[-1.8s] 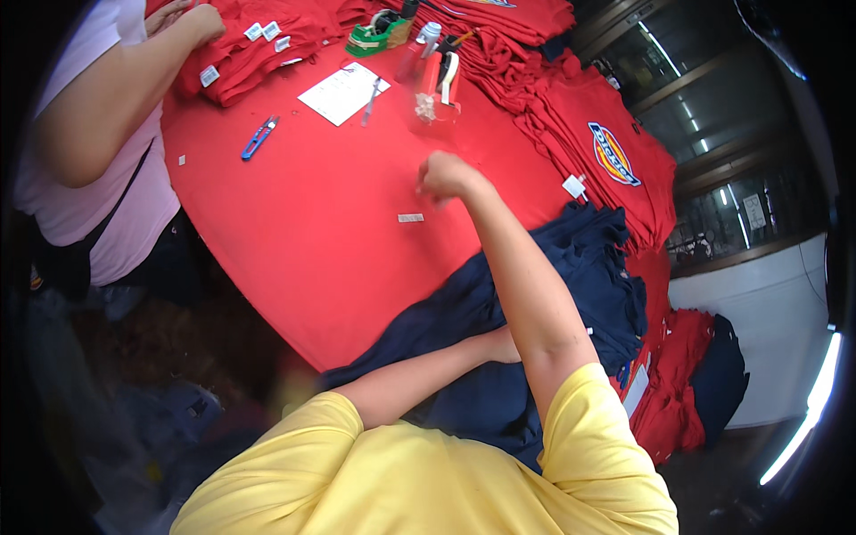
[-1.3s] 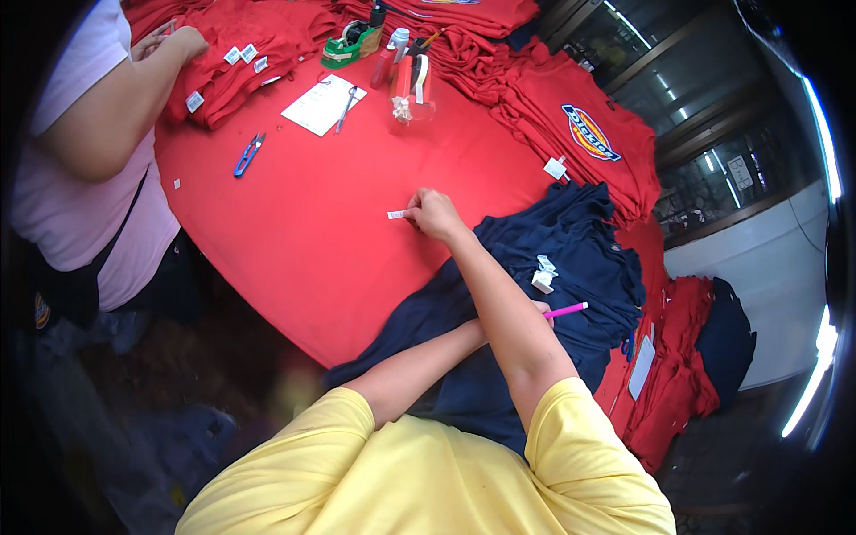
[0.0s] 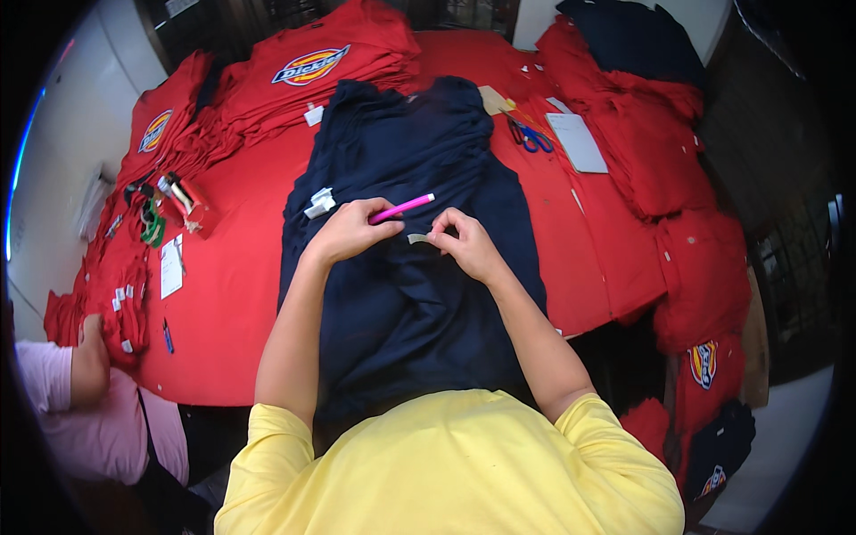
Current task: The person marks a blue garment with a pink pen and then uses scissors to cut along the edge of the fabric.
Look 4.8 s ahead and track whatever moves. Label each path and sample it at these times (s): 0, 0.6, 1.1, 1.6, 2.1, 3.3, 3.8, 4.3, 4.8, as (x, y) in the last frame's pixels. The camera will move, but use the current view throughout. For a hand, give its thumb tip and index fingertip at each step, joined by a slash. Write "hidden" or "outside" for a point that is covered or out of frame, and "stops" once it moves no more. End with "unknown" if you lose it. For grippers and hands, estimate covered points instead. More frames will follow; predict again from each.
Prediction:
pink pen: (401, 207) (403, 215) (405, 190) (423, 208) (421, 196) (315, 241) (341, 266) (322, 234) (361, 251)
stack of navy blue shirts: (408, 254) (403, 251) (401, 239) (403, 244) (402, 242) (398, 250) (383, 257) (397, 257) (392, 257)
small tape label: (419, 238) (412, 240) (426, 216) (429, 235) (439, 234) hidden hidden hidden hidden
left hand: (399, 225)/(392, 220) (400, 247)/(390, 235) (413, 220)/(411, 218) (427, 241)/(423, 233) (431, 217)/(424, 227) (311, 251)/(304, 251) (337, 274)/(331, 259) (312, 246)/(307, 238) (360, 269)/(357, 258)
right hand: (429, 237)/(436, 237) (426, 235)/(431, 233) (444, 207)/(438, 200) (431, 232)/(436, 242) (448, 209)/(449, 226) (572, 329)/(577, 317) (501, 339)/(501, 312) (539, 322)/(536, 316) (510, 334)/(511, 309)

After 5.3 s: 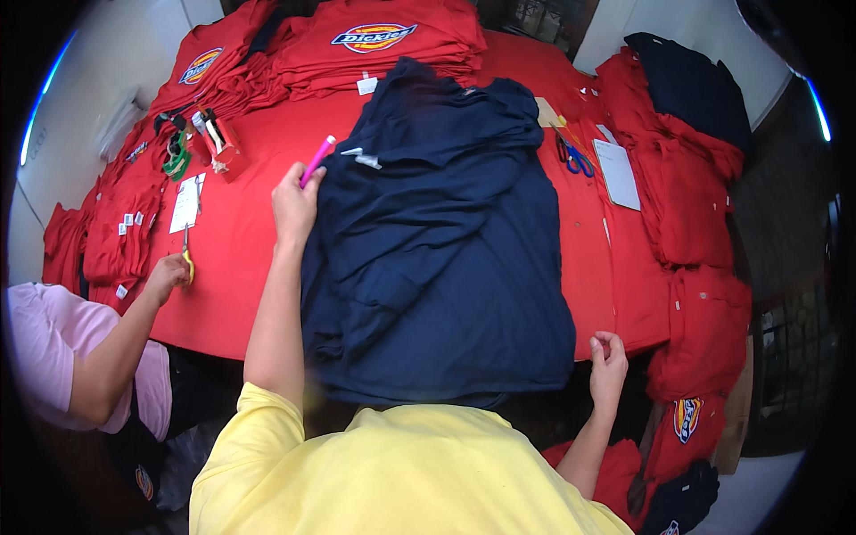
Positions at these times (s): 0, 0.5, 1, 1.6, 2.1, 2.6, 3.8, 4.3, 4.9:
pink pen: (317, 160) (490, 363) (366, 305) (332, 186) (345, 103) (426, 209) (345, 142) (328, 109) (444, 109)
left hand: (322, 170)/(308, 182) (467, 351)/(467, 329) (375, 337)/(363, 302) (337, 202)/(324, 191) (367, 120)/(356, 124) (416, 237)/(418, 232) (339, 162)/(334, 157) (329, 139)/(320, 137) (430, 152)/(423, 136)
right hand: (594, 343)/(597, 338) (522, 326)/(501, 298) (566, 360)/(565, 345) (579, 326)/(586, 316) (424, 363)/(420, 337) (430, 401)/(412, 386) (450, 349)/(448, 345) (451, 347)/(449, 345) (499, 322)/(475, 314)

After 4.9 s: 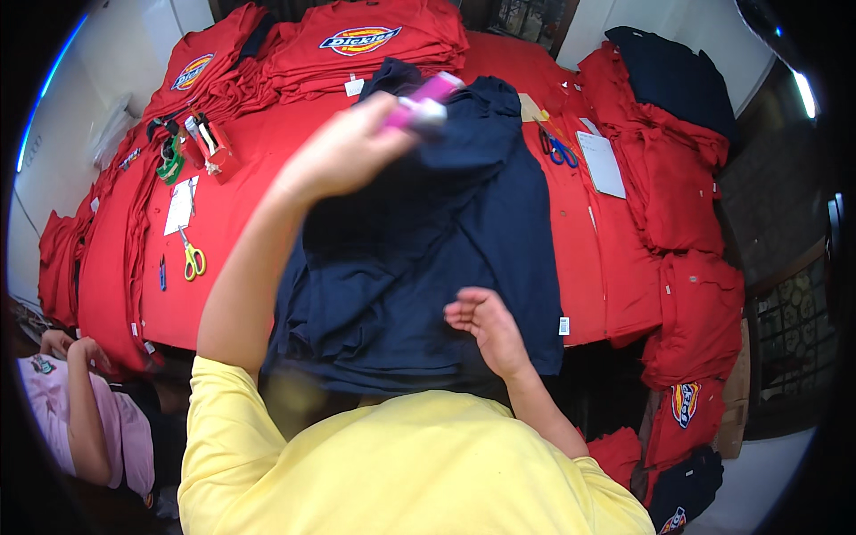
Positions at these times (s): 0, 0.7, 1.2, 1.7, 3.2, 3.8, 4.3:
pink pen: (423, 100) (332, 311) (295, 173) (406, 169) (281, 44) (325, 148) (293, 311)
stack of navy blue shirts: (421, 234) (418, 227) (416, 227) (424, 214) (399, 222) (408, 228) (415, 222)
left hand: (411, 140)/(404, 127) (337, 341)/(326, 319) (305, 199)/(300, 188) (385, 212)/(387, 207) (289, 75)/(274, 66) (332, 199)/(322, 184) (296, 331)/(286, 326)
right hand: (485, 305)/(462, 299) (573, 334)/(572, 328) (478, 321)/(481, 293) (527, 286)/(501, 270) (549, 308)/(560, 292) (497, 336)/(507, 289) (567, 332)/(569, 321)

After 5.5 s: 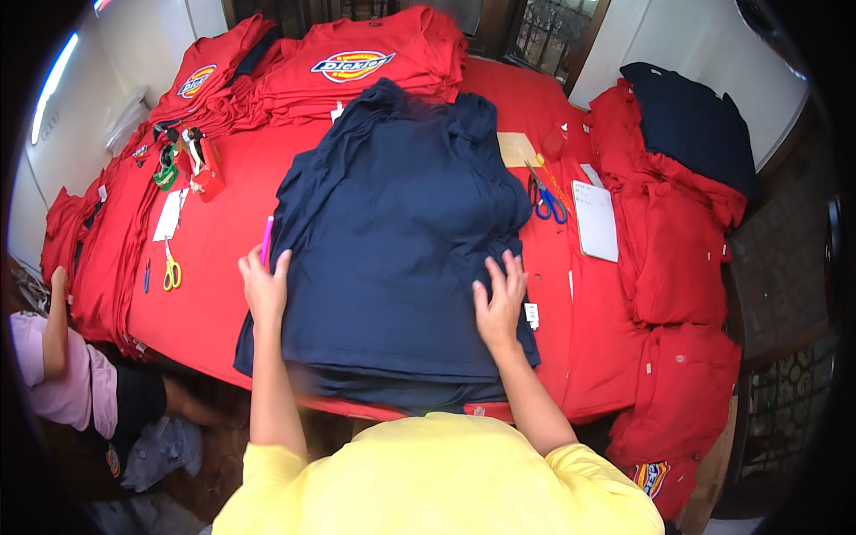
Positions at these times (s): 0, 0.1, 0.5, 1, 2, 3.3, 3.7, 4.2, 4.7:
pink pen: (266, 242) (309, 242) (503, 263) (561, 185) (564, 206) stops
blue-handled scissors: (544, 197) (544, 197) (544, 197) (544, 197) (544, 197) (403, 351) (382, 372) (355, 367) (358, 372)
stack of navy blue shirts: (392, 254) (400, 250) (400, 250) (401, 249) (367, 253) (344, 260) (358, 251) (348, 257) (348, 257)
left hand: (292, 254)/(267, 250) (316, 263)/(308, 260) (392, 323)/(387, 303) (302, 374)/(316, 394) (243, 295)/(231, 296) (316, 356)/(319, 373) (295, 293)/(303, 292) (309, 317)/(317, 306) (311, 329)/(314, 314)
right hand: (473, 288)/(489, 262) (457, 299)/(461, 272) (503, 250)/(489, 256) (569, 207)/(571, 196) (503, 242)/(505, 237) (412, 374)/(405, 346) (391, 398)/(393, 364) (369, 398)/(376, 359) (381, 399)/(381, 361)

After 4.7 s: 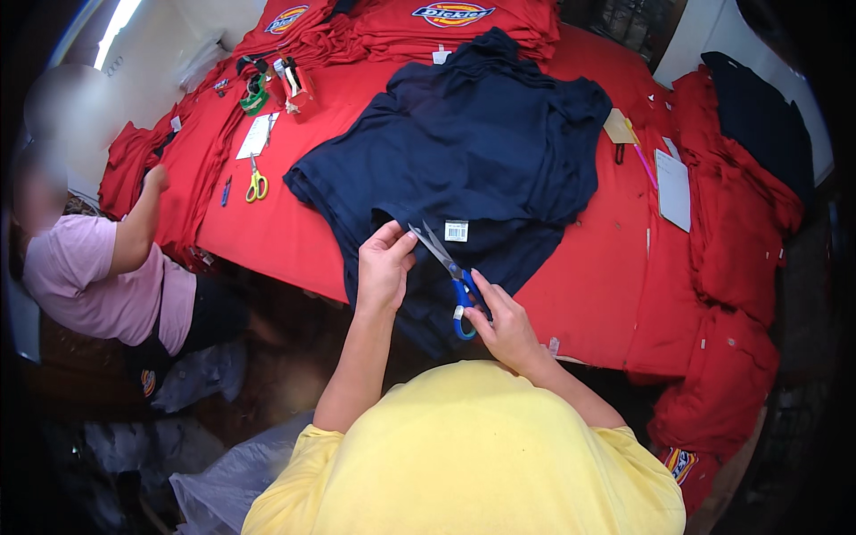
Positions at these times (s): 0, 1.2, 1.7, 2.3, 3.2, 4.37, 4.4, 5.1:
blue-handled scissors: (456, 276) (467, 275) (468, 291) (470, 298) (454, 277) (422, 251) stops
stack of navy blue shirts: (452, 174) (452, 171) (451, 172) (446, 174) (443, 171) (438, 163) stops
left hand: (413, 232)/(417, 219) (437, 252)/(433, 223) (438, 273)/(435, 242) (428, 271)/(426, 243) (416, 254)/(412, 227) (390, 230)/(392, 213) (391, 229)/(393, 212) (397, 235)/(396, 211)
right hand: (469, 311)/(476, 272) (481, 310)/(476, 277) (484, 326)/(479, 291) (485, 329)/(480, 294) (470, 312)/(470, 274) (442, 288)/(442, 246) (442, 287)/(443, 246) (445, 277)/(441, 244)

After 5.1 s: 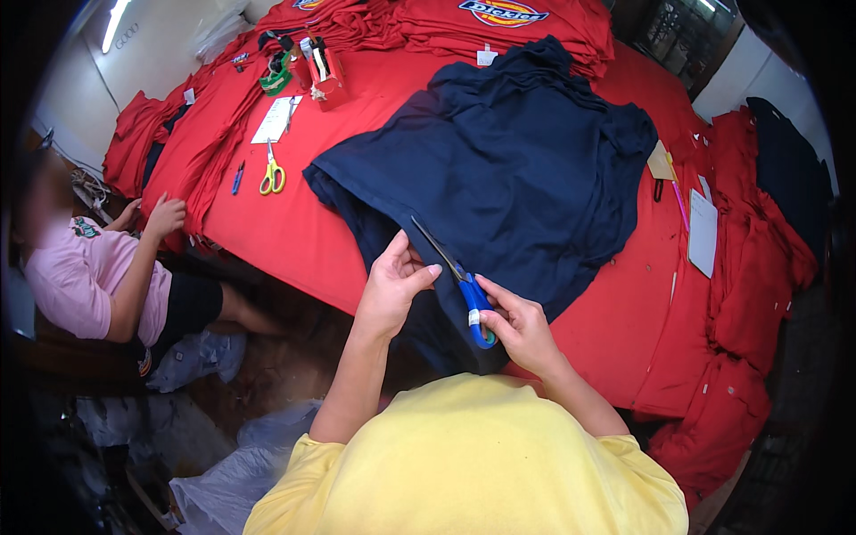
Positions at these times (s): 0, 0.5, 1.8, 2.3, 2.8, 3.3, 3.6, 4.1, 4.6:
blue-handled scissors: (464, 280) (462, 269) (468, 288) (473, 301) (500, 278) (499, 303) (479, 297) (471, 298) (542, 273)
stack of navy blue shirts: (488, 187) (492, 183) (498, 197) (497, 206) (495, 210) (486, 216) (485, 214) (487, 213) (477, 207)
left hand: (436, 266)/(436, 236) (427, 245)/(429, 214) (439, 282)/(427, 233) (436, 282)/(431, 244) (480, 318)/(463, 262) (407, 262)/(422, 248) (412, 264)/(419, 250) (423, 266)/(423, 255) (277, 131)/(269, 119)
right hand: (481, 314)/(480, 277) (476, 305)/(473, 269) (485, 323)/(479, 285) (490, 337)/(487, 296) (502, 320)/(502, 276) (511, 333)/(511, 301) (497, 333)/(499, 293) (492, 329)/(487, 296) (538, 317)/(547, 270)

